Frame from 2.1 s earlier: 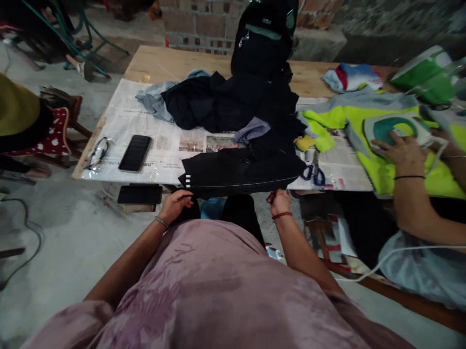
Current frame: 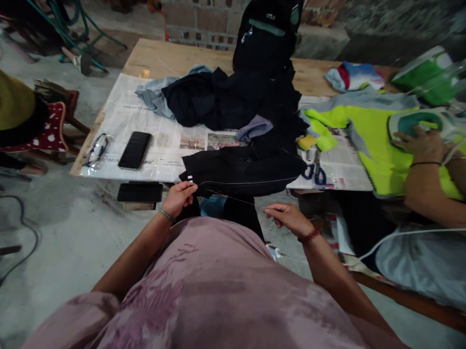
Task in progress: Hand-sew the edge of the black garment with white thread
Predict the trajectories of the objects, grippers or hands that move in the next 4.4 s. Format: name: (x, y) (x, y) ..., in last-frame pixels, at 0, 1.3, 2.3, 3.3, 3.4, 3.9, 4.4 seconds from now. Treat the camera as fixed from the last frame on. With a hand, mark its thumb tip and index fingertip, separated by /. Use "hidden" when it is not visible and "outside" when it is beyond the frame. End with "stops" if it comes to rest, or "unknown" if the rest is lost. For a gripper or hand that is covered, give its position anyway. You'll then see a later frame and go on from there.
sewing needle with white thread: (263, 207) (227, 197) (207, 199) stops
left hand: (198, 187)/(196, 188) (202, 196)/(198, 194) (205, 201)/(203, 192) (204, 197)/(203, 193) (203, 196)/(202, 193) stops
right hand: (265, 211)/(264, 213) (231, 193)/(231, 194) (210, 201)/(208, 203) stops

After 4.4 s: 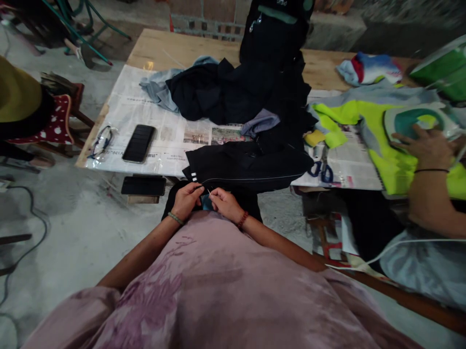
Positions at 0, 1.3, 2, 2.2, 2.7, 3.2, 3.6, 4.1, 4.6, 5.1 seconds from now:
left hand: (204, 188)/(203, 188) (200, 185)/(203, 189) (208, 192)/(207, 188) (209, 192)/(210, 191) (210, 195)/(213, 195) (208, 189)/(205, 182) (206, 188)/(205, 188) (208, 191)/(208, 188) (210, 193)/(211, 191) (208, 190)/(208, 187)

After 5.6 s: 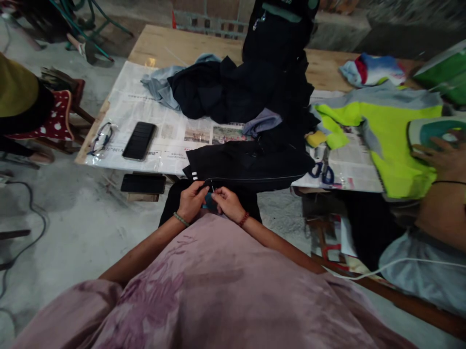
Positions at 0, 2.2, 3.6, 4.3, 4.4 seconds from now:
right hand: (212, 194)/(214, 196) (212, 178)/(213, 179) (215, 179)/(218, 179) (213, 183)/(215, 178) (212, 184)/(214, 180)

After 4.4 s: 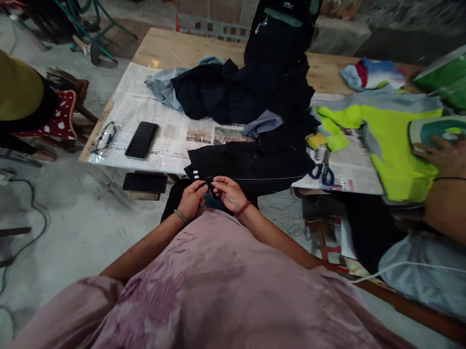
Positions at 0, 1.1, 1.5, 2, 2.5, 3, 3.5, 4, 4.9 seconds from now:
sewing needle with white thread: (212, 184) (219, 182) (221, 181) (218, 182) (223, 180) (219, 183) (224, 178) (226, 166) (253, 142)
left hand: (209, 186)/(208, 186) (211, 188)/(214, 187) (211, 189)/(216, 189) (211, 191)/(216, 190) (209, 197)/(214, 194) (214, 195)/(220, 194) (210, 195)/(215, 195) (203, 186)/(201, 176) (203, 184)/(199, 182)
right hand: (213, 183)/(215, 179) (218, 177)/(220, 179) (218, 177)/(220, 179) (217, 178)/(218, 179) (223, 175)/(223, 177) (219, 178)/(220, 180) (225, 171)/(228, 173) (228, 160)/(230, 159) (254, 133)/(255, 130)

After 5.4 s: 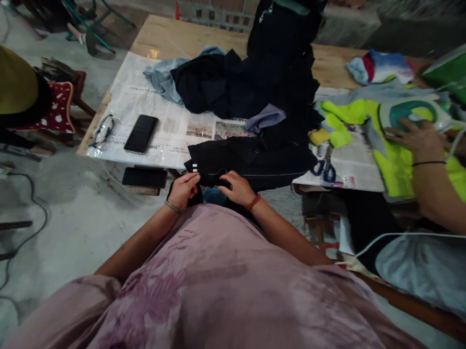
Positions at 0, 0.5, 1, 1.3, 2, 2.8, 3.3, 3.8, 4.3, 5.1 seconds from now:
sewing needle with white thread: (221, 175) (229, 179) (230, 180) (230, 180) (225, 172) hidden hidden hidden hidden hidden
left hand: (201, 177)/(200, 175) (205, 177)/(204, 176) (204, 183)/(204, 181) (205, 185)/(205, 183) (206, 178)/(203, 177) (207, 181)/(205, 179) (209, 183)/(210, 181) (206, 178)/(203, 178) (208, 181)/(205, 177) (206, 189)/(208, 187)
right hand: (220, 186)/(219, 182) (230, 181)/(232, 186) (231, 187)/(230, 187) (231, 187)/(230, 187) (220, 188)/(219, 179) (211, 181)/(209, 180) (212, 178)/(209, 182) (212, 184)/(210, 184) (215, 181)/(211, 181) (218, 177)/(211, 175)

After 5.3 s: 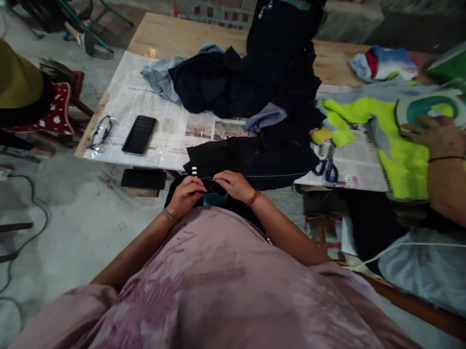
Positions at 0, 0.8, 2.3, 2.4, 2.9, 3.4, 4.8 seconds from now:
right hand: (217, 180)/(211, 181) (214, 179)/(205, 178) (211, 175)/(215, 181) (212, 175)/(215, 180) (207, 179)/(212, 184) (207, 179)/(212, 185) (215, 182)/(217, 185)

